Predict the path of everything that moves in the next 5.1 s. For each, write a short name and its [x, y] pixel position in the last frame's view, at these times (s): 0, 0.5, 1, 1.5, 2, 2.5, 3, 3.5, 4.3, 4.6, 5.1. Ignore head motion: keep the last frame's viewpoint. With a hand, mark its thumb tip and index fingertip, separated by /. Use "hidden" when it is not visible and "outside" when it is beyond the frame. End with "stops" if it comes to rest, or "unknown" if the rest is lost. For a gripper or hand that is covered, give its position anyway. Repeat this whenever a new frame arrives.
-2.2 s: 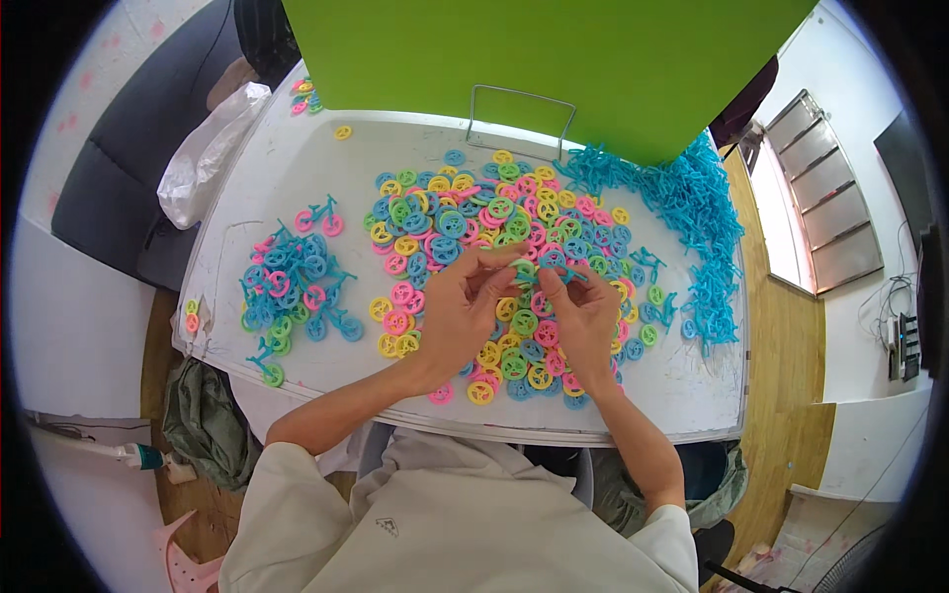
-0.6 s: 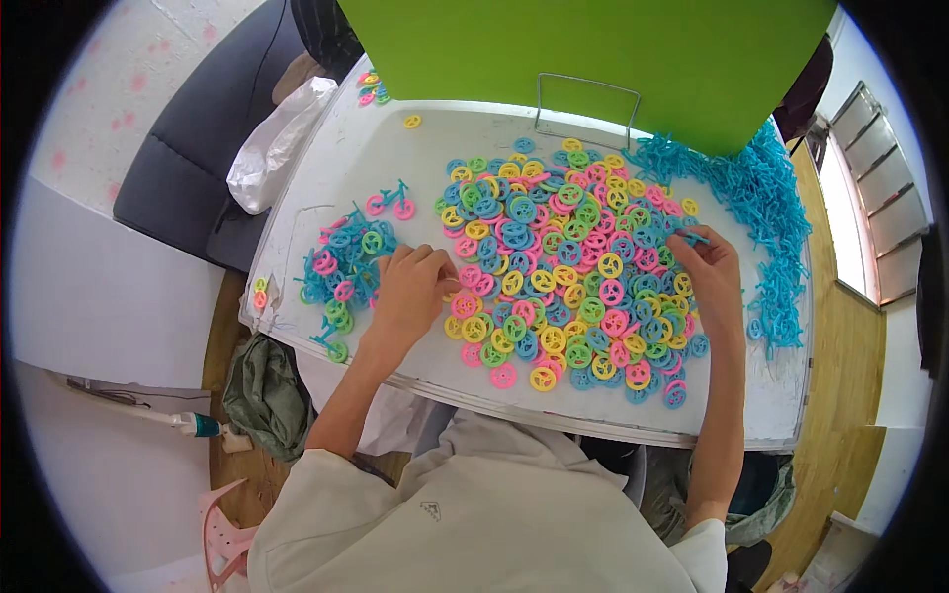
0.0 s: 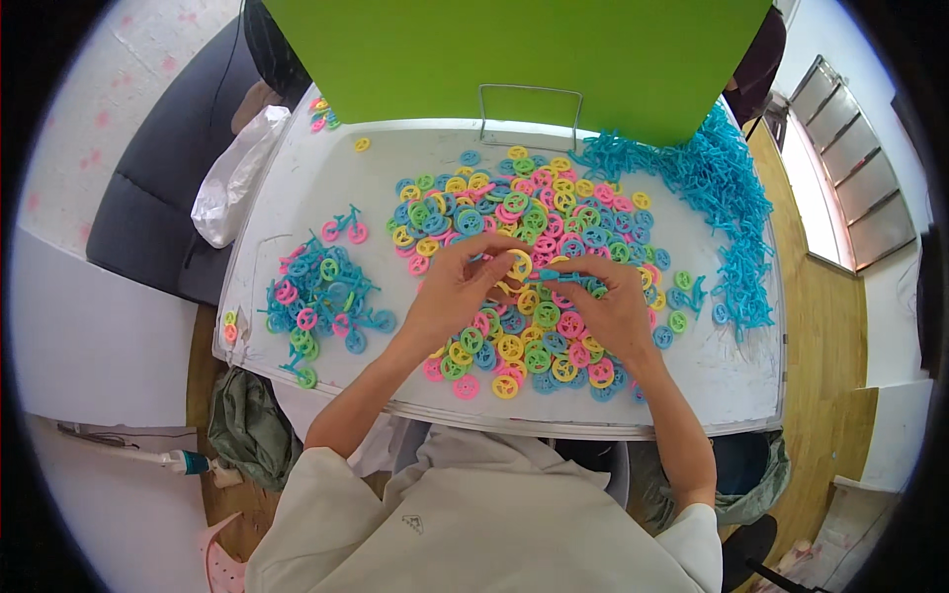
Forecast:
teal toy bicycle frame: [560, 276] [558, 278] [565, 260] [569, 262] [568, 262] [582, 246] [608, 244] [580, 267] [563, 267] [560, 270] [555, 280]
yellow toy wheel: [516, 264] [519, 266] [537, 261] [542, 266] [538, 264] [557, 265] hidden hidden hidden hidden hidden
yellow toy wheel: hidden hidden hidden hidden hidden hidden [518, 256] [534, 267] stops
left hand: [510, 261]/[523, 249] [520, 261]/[520, 259] [523, 261]/[539, 246] [521, 266]/[541, 247] [526, 265]/[536, 249] [537, 273]/[540, 254] [524, 266]/[526, 252] [538, 266]/[533, 263] [526, 260]/[531, 245] stops
right hand: [560, 287]/[554, 268] [566, 286]/[553, 271] [556, 270]/[556, 268] [567, 262]/[553, 270] [562, 266]/[566, 260] [582, 251]/[578, 221] [600, 247]/[583, 220] [554, 268]/[550, 258] [554, 272]/[555, 254] [553, 274]/[555, 261] [550, 271]/[553, 266]

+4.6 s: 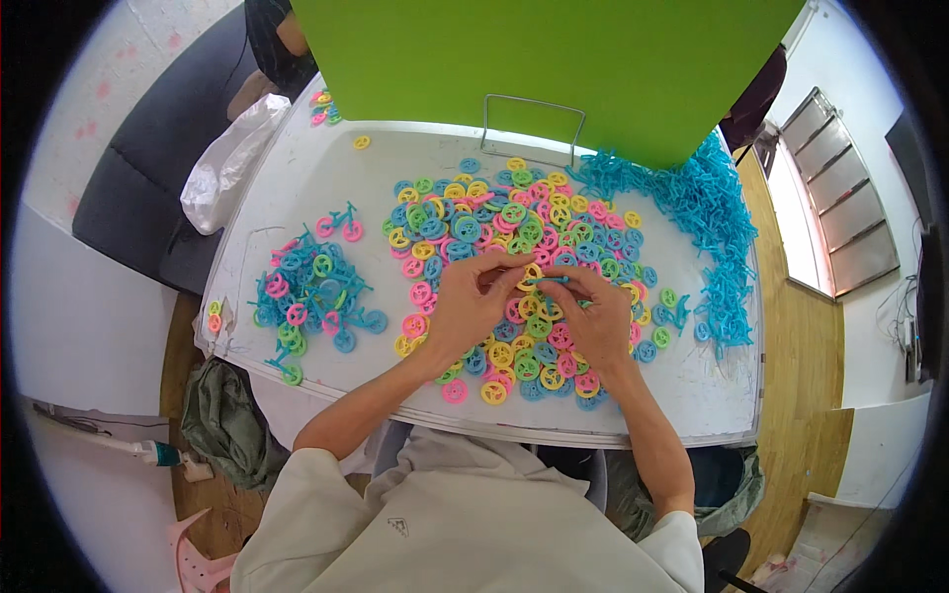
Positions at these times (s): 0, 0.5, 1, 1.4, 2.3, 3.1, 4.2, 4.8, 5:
teal toy bicycle frame: [553, 282] [548, 291] [522, 293] [532, 285] hidden hidden hidden hidden hidden
yellow toy wheel: [529, 276] [528, 276] [517, 270] [502, 292] hidden hidden hidden hidden hidden
teal toy bicycle frame: hidden hidden hidden hidden [697, 291] [591, 268] [570, 268] [567, 272] [564, 275]
left hand: [521, 271]/[533, 258] [518, 270]/[530, 257] [511, 258]/[524, 250] [525, 286]/[535, 261] [424, 301]/[422, 274] [541, 261]/[548, 243] [546, 270]/[538, 256] [538, 266]/[532, 262] [534, 267]/[528, 265]
right hand: [546, 285]/[549, 273] [543, 282]/[546, 277] [544, 297]/[537, 274] [551, 294]/[552, 275] [682, 301]/[694, 289] [581, 269]/[584, 256] [557, 278]/[566, 274] [555, 284]/[565, 274] [549, 288]/[559, 276]

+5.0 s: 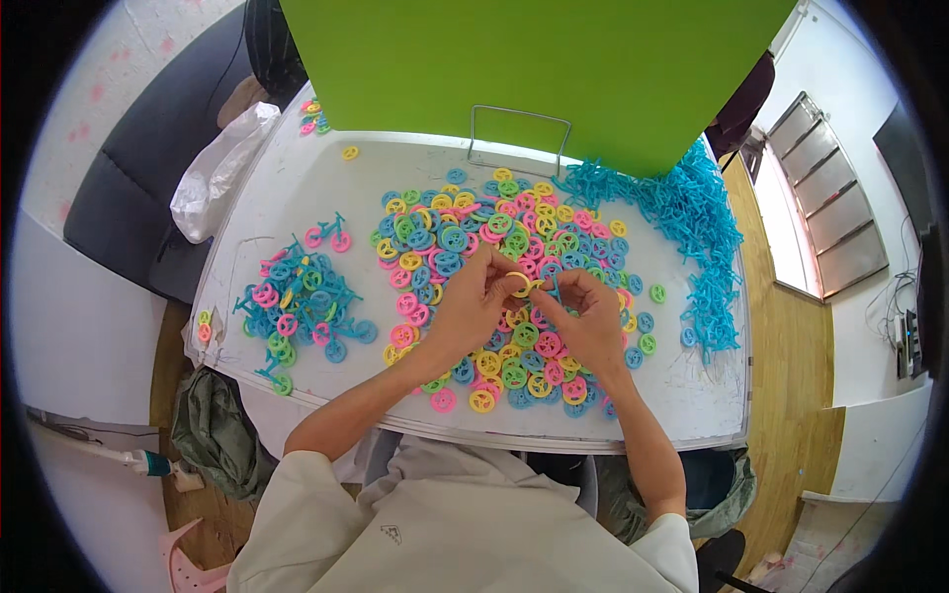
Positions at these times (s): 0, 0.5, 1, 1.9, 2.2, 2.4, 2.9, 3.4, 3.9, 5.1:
teal toy bicycle frame: [550, 285] [542, 282] [547, 286] [523, 296] [556, 290] [553, 273] [546, 287] [539, 291] [539, 288] [549, 281]
yellow toy wheel: [517, 285] [515, 272] [528, 282] [510, 274] [540, 287] hidden hidden hidden hidden hidden
yellow toy wheel: hidden hidden hidden hidden hidden [482, 305] [511, 282] [506, 282] [507, 283] [519, 281]
left hand: [521, 277]/[515, 275] [519, 270]/[518, 265] [521, 273]/[530, 263] [509, 262]/[517, 258] [515, 283]/[515, 272] [483, 300]/[480, 284] [518, 285]/[511, 282] [506, 275]/[503, 273] [508, 278]/[507, 276] [510, 277]/[515, 267]
right hand: [536, 297]/[546, 285] [539, 293]/[545, 271] [546, 293]/[553, 280] [537, 307]/[533, 292] [552, 300]/[549, 277] [554, 291]/[557, 278] [561, 298]/[551, 285] [553, 298]/[547, 285] [548, 294]/[546, 283] [540, 286]/[539, 292]

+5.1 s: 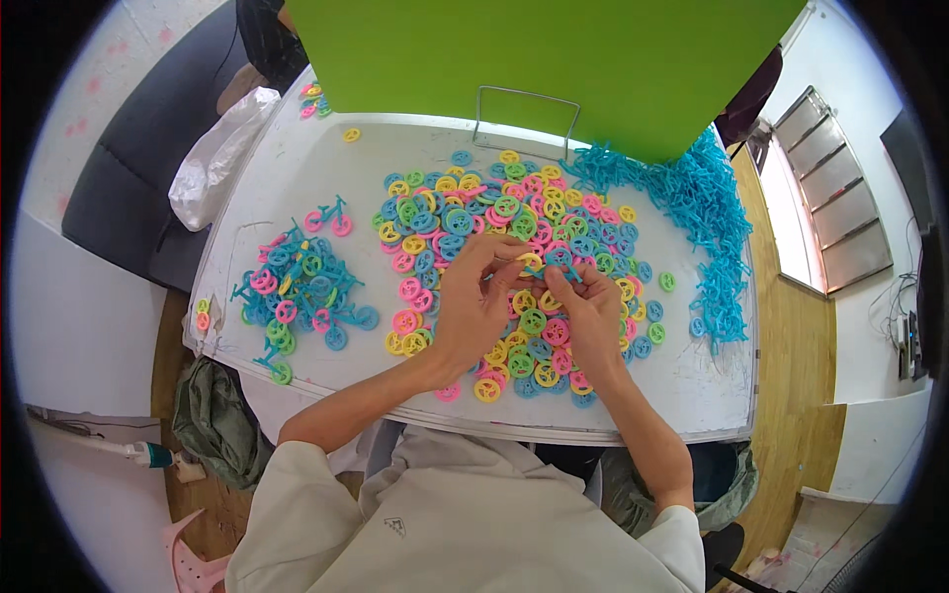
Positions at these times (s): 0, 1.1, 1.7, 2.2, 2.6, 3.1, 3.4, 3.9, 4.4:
teal toy bicycle frame: [558, 267] [302, 263] stops
yellow toy wheel: [529, 265] [323, 272] stops
teal toy bicycle frame: hidden hidden [727, 249] [595, 276] [566, 291] [567, 278] [569, 273] [576, 253] [579, 261]
blue toy wheel: hidden hidden [426, 259] [545, 250] [544, 272] [530, 266] [531, 263] [548, 255] [554, 263]
left hand: [517, 262]/[523, 251] [259, 239]/[250, 223] [427, 267]/[425, 248] [549, 246]/[539, 241] [556, 262]/[547, 264] [542, 256]/[534, 260] [539, 261]/[530, 260] [543, 263]/[550, 241] [534, 263]/[542, 250]
right hand: [549, 271]/[547, 277] [695, 292]/[708, 276] [729, 245]/[729, 239] [614, 255]/[603, 260] [559, 274]/[559, 290] [569, 281]/[568, 263] [562, 278]/[561, 270] [568, 264]/[569, 258] [569, 269]/[570, 268]

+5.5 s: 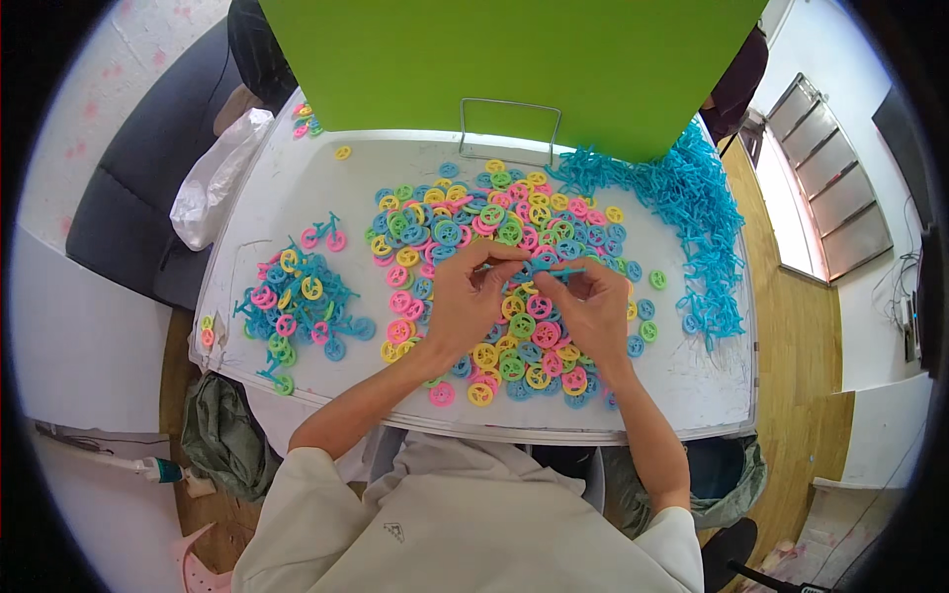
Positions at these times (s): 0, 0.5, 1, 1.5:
teal toy bicycle frame: [553, 271] [579, 248] [568, 261] [555, 264]
blue toy wheel: [526, 270] [572, 270] [580, 287] hidden
left hand: [505, 265]/[523, 251] [496, 253]/[498, 228] [510, 261]/[502, 249] [524, 265]/[520, 254]
right hand: [545, 274]/[552, 274] [582, 251]/[580, 218] [575, 251]/[557, 244] [548, 271]/[550, 256]

